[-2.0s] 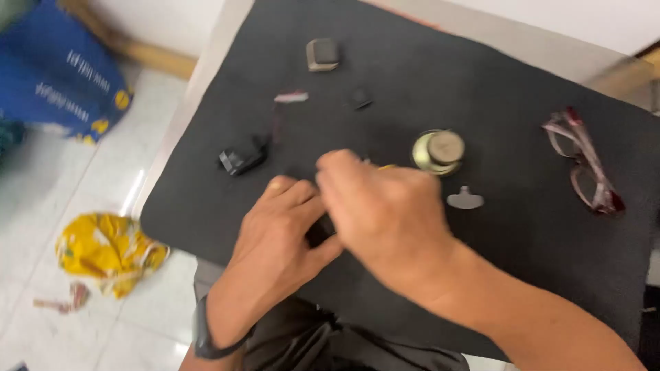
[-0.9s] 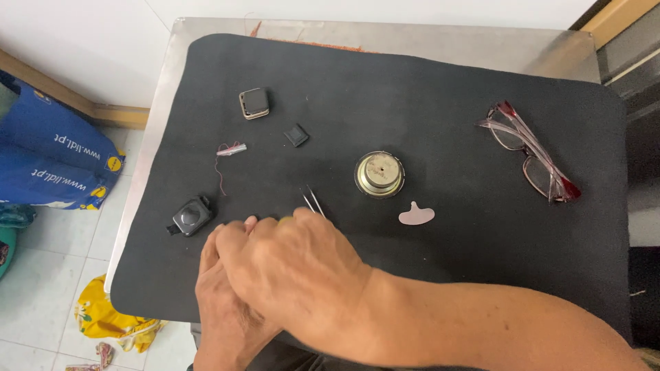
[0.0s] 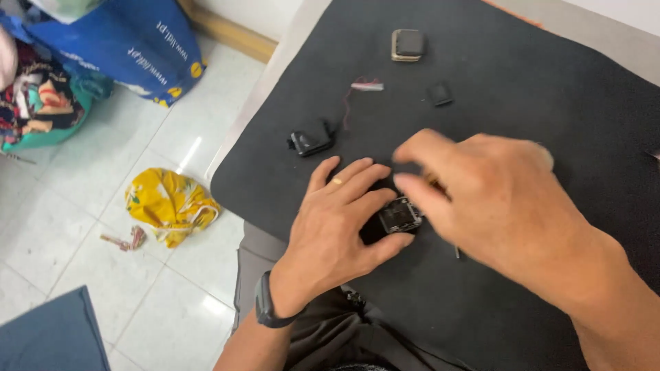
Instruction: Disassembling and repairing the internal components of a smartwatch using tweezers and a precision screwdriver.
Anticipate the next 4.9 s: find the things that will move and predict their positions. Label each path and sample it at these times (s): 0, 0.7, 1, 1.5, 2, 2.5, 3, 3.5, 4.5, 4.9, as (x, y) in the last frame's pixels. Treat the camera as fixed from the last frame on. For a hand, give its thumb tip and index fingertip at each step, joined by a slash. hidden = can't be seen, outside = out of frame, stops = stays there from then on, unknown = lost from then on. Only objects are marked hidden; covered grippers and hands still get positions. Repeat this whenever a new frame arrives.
gold precision screwdriver: (431, 179) (421, 177) (422, 180) (418, 180) (420, 187) (425, 178) (413, 189) (413, 187) (424, 181) (424, 176)
left hand: (412, 234)/(394, 197) (403, 239)/(385, 198) (401, 233)/(383, 201) stops
right hand: (408, 177)/(411, 162) (412, 185)/(390, 167) (414, 183)/(384, 160) (391, 187)/(379, 152) (401, 172)/(398, 170) (390, 182)/(402, 154) (409, 176)/(366, 176) (404, 183)/(366, 161) (404, 183)/(390, 155) (403, 177)/(388, 149)

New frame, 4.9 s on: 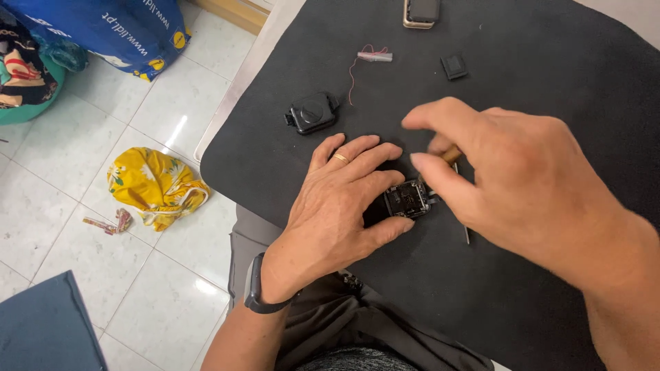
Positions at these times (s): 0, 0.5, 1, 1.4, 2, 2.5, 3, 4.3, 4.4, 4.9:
gold precision screwdriver: (451, 157) (446, 166) (444, 169) (446, 162) (449, 163) (448, 164) (483, 225) (484, 218) (485, 220) (487, 224)
right hand: (426, 157)/(413, 125) (427, 160)/(411, 149) (434, 160)/(406, 151) (431, 163)/(400, 130) (434, 171)/(401, 126) (425, 167)/(411, 135) (447, 206)/(436, 196) (453, 204)/(454, 192) (453, 204)/(452, 196) (455, 204)/(453, 198)

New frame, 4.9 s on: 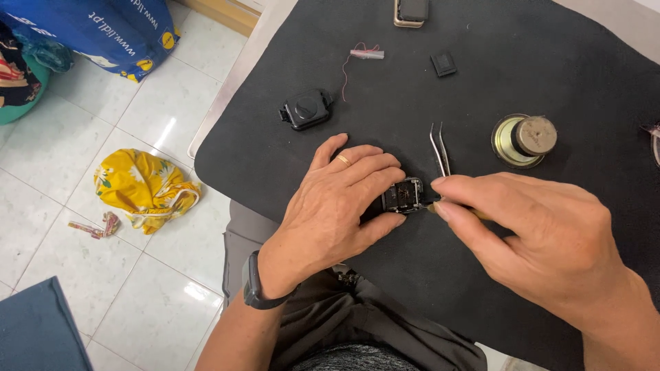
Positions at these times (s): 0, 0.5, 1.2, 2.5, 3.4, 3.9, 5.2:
gold precision screwdriver: (476, 213) (474, 213) hidden hidden hidden hidden (451, 199)
right hand: (446, 196)/(443, 189) (445, 195)/(443, 189) (446, 216)/(410, 191) (428, 199)/(419, 181) (430, 215)/(402, 197) (432, 207)/(398, 188) (423, 194)/(424, 177)

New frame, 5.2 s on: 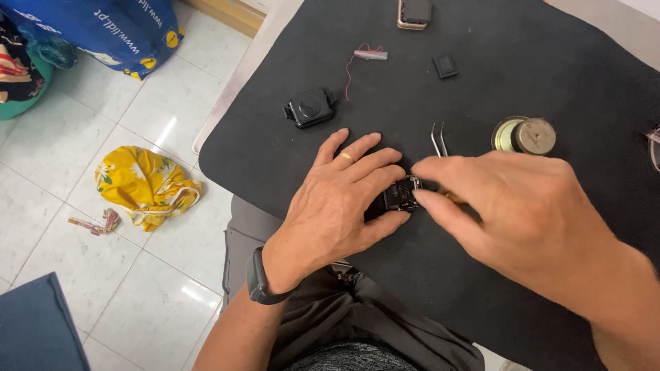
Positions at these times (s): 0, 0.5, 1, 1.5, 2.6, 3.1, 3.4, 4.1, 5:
gold precision screwdriver: (452, 196) (454, 195) (456, 193) (455, 199) hidden (431, 204) (435, 204) hidden hidden
right hand: (425, 191)/(426, 174) (428, 207)/(408, 178) (429, 192)/(434, 177) (422, 194)/(430, 179) (432, 208)/(412, 187) (439, 208)/(413, 189) (434, 204)/(412, 185) (439, 214)/(407, 194) (437, 215)/(410, 203)

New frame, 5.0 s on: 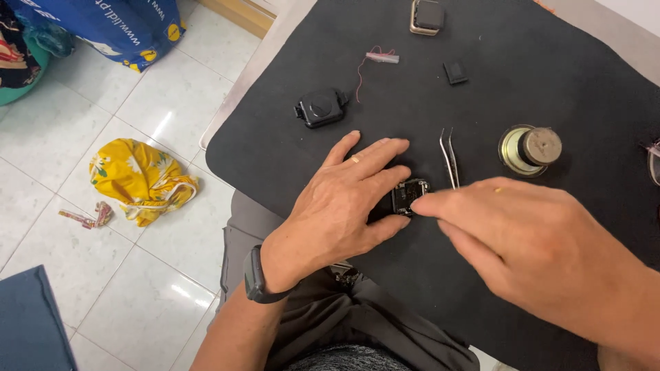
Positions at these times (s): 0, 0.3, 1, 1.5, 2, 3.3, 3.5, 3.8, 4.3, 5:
left hand: (404, 218)/(403, 178) (404, 219)/(413, 175) (406, 217)/(413, 177) (407, 217)/(407, 177) (406, 218)/(409, 174) (396, 218)/(417, 177) (393, 218)/(424, 183) (393, 217)/(427, 184) (400, 219)/(414, 174) (403, 217)/(411, 176)
right hand: (448, 219)/(422, 205) (453, 218)/(433, 195) (449, 216)/(485, 241) (450, 222)/(430, 200) (456, 213)/(436, 189) (451, 218)/(447, 206) (448, 218)/(457, 213) (452, 222)/(440, 206) (452, 216)/(446, 201) (453, 215)/(448, 200)

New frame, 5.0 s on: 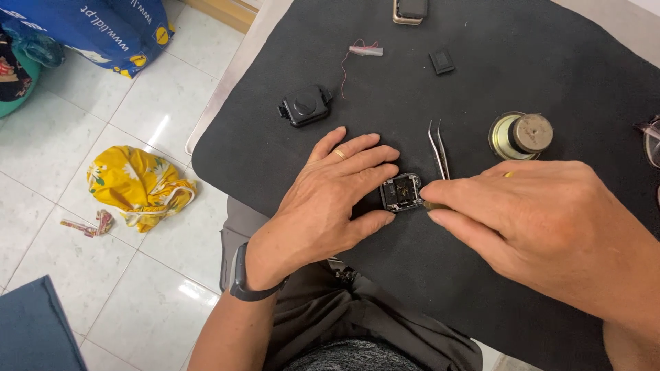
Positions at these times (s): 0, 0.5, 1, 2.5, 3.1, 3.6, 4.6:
opened black smartwatch body: (401, 193) (401, 192) (401, 193) (399, 193) (401, 193) (410, 201) (412, 202)
gold precision screwdriver: (435, 206) (434, 204) (436, 202) (428, 203) (463, 202) (487, 242) hidden
left hand: (391, 214)/(397, 172) (393, 215)/(395, 172) (394, 216)/(396, 172) (397, 215)/(394, 172) (395, 217)/(395, 172) (389, 212)/(413, 181) (390, 206)/(409, 181)
right hand: (438, 210)/(433, 195) (440, 206)/(435, 195) (439, 207)/(433, 191) (434, 204)/(423, 191) (440, 207)/(435, 175) (491, 246)/(471, 218) (467, 249)/(441, 220)

